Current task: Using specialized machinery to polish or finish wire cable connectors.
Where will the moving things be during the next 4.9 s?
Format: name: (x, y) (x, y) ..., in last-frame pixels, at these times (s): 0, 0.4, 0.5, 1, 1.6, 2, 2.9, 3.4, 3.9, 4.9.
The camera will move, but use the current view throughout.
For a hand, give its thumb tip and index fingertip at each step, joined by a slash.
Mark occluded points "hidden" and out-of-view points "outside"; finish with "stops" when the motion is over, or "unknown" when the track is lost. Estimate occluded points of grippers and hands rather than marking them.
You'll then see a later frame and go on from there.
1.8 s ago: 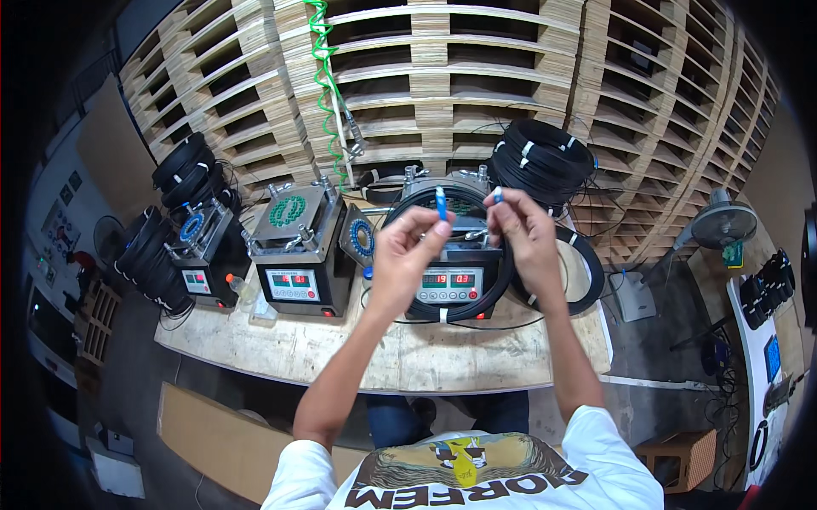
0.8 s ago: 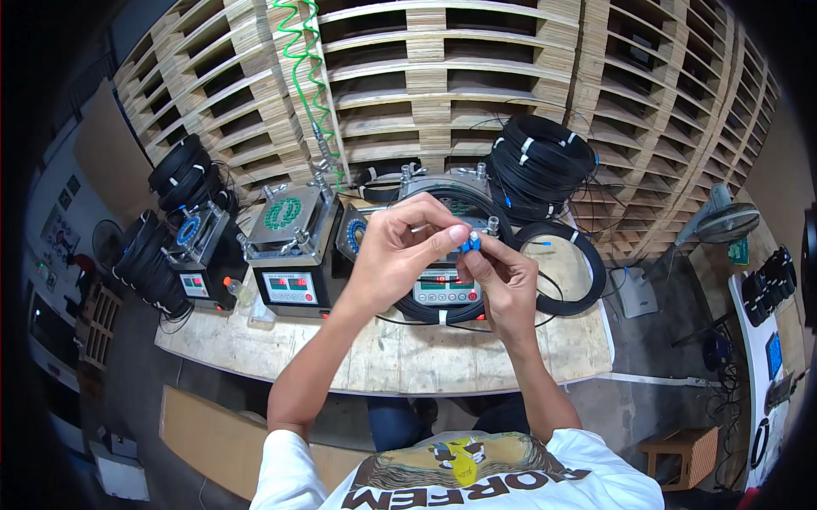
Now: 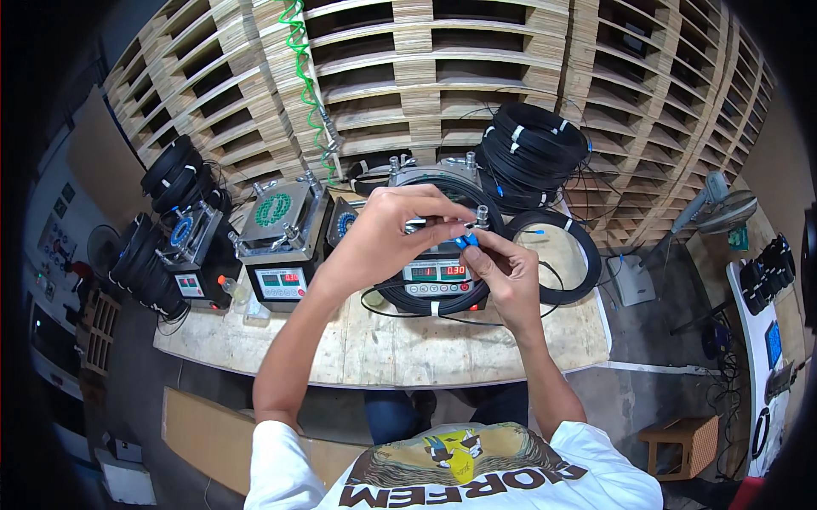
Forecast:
blue fiber connector: (461, 242) (465, 239) (466, 236) (484, 227) (476, 199) (458, 155) (436, 128) (391, 123) (411, 156) (423, 164)
blue fiber connector: (471, 238) (476, 237) (477, 232) (495, 226) (482, 193) (467, 155) (472, 129) (451, 117) (443, 173) (442, 174)
left hand: (459, 231)/(469, 216) (473, 228)/(467, 220) (471, 216)/(466, 213) (358, 228)/(362, 221) (255, 297)/(252, 296) (225, 248)/(226, 245) (432, 136)/(437, 123) (390, 125)/(393, 119) (410, 154)/(412, 152) (423, 166)/(423, 169)
right hand: (471, 250)/(465, 232) (474, 247)/(470, 227) (475, 243)/(473, 223) (492, 236)/(485, 219) (485, 203)/(478, 192) (472, 162)/(468, 148) (484, 138)/(481, 127) (460, 123)/(456, 115) (452, 173)/(445, 168) (453, 181)/(448, 174)

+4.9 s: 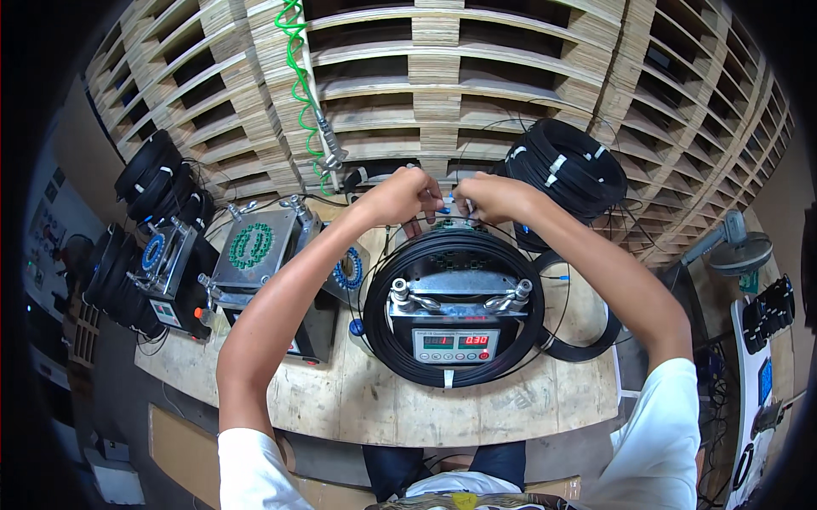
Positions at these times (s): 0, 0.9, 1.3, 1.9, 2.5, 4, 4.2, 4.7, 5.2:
blue fiber connector: (446, 201) (445, 222) (446, 220) stops
left hand: (445, 204)/(443, 206) (441, 214)/(446, 213) (451, 210)/(453, 212) (416, 197)/(417, 193) (381, 256)/(394, 240) (476, 189)/(461, 204) (482, 192)/(465, 205) stops
right hand: (479, 222)/(472, 211) (478, 226)/(475, 203) (492, 221)/(489, 212) (516, 205)/(511, 188) (547, 248)/(521, 247) (477, 192)/(477, 196) (492, 183)/(494, 195) (515, 182)/(507, 184) (509, 170)/(496, 177)

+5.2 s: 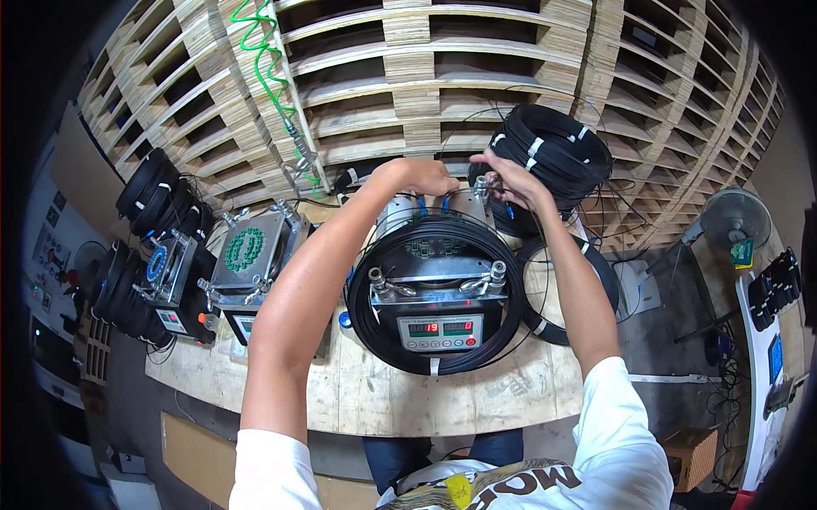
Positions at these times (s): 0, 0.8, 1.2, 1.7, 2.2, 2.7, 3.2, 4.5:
metal clamp lever: (488, 278) (488, 278) (488, 278) (488, 278) (488, 278) (487, 284) (492, 279) (502, 270)
left hand: (466, 186)/(455, 198) (425, 172)/(423, 186) (383, 171)/(390, 174) (389, 169)/(389, 180) (402, 250)/(399, 229) (387, 296)/(384, 290) (371, 295)/(363, 270) (371, 281)/(366, 282)
right hand: (490, 156)/(480, 166) (484, 200)/(486, 176) (487, 198)/(490, 177) (486, 200)/(491, 172) (555, 178)/(556, 147) (506, 276)/(501, 260) (499, 291)/(494, 269) (522, 276)/(528, 273)

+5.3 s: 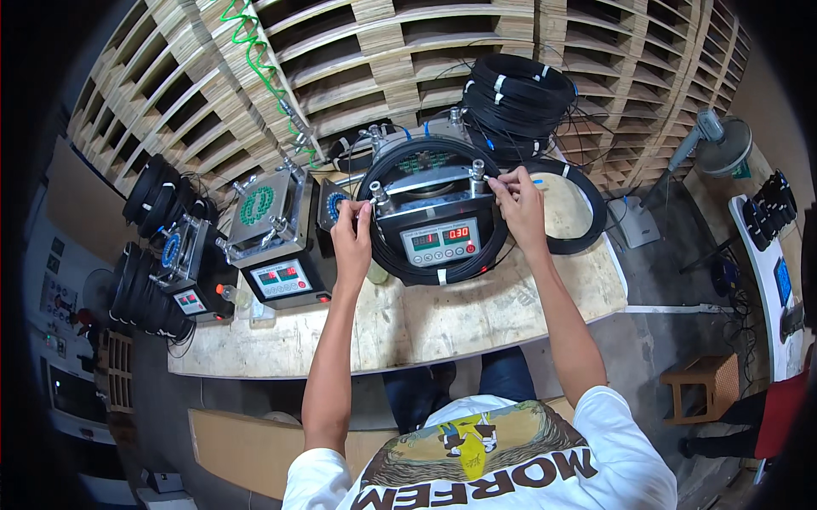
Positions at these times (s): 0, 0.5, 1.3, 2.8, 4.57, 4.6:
left hand: (368, 206)/(367, 210) (367, 202)/(367, 206) (345, 180)/(353, 175) (404, 165)/(386, 162) (328, 138)/(334, 147) (335, 132)/(341, 139)
right hand: (494, 183)/(504, 181) (468, 249)/(472, 240) (507, 161)/(504, 157) (456, 154)/(468, 139) (512, 102)/(512, 112) (509, 99)/(508, 106)

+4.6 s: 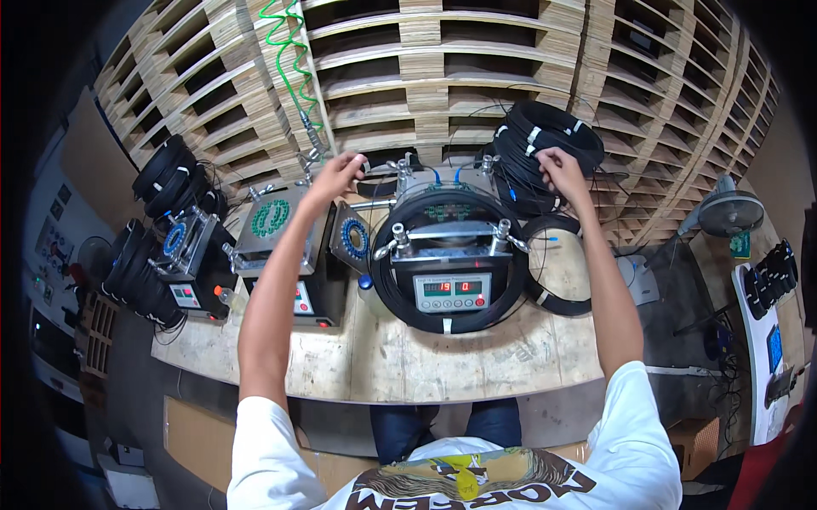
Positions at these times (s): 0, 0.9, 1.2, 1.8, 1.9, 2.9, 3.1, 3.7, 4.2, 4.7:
left hand: (364, 159)/(367, 167) (415, 168)/(415, 165) (416, 170)/(411, 188) (415, 174)/(410, 185) (416, 187)/(416, 187) (411, 187)/(416, 179) (406, 185)/(409, 175) (409, 187)/(412, 169) stops
right hand: (541, 156)/(538, 161) (529, 145)/(523, 140) (493, 173)/(487, 173) (489, 163)/(484, 169) (491, 167)/(483, 168) (497, 166)/(495, 172) (495, 165)/(491, 172) (498, 167)/(496, 171) (491, 169)/(489, 169) (491, 171)/(490, 168)

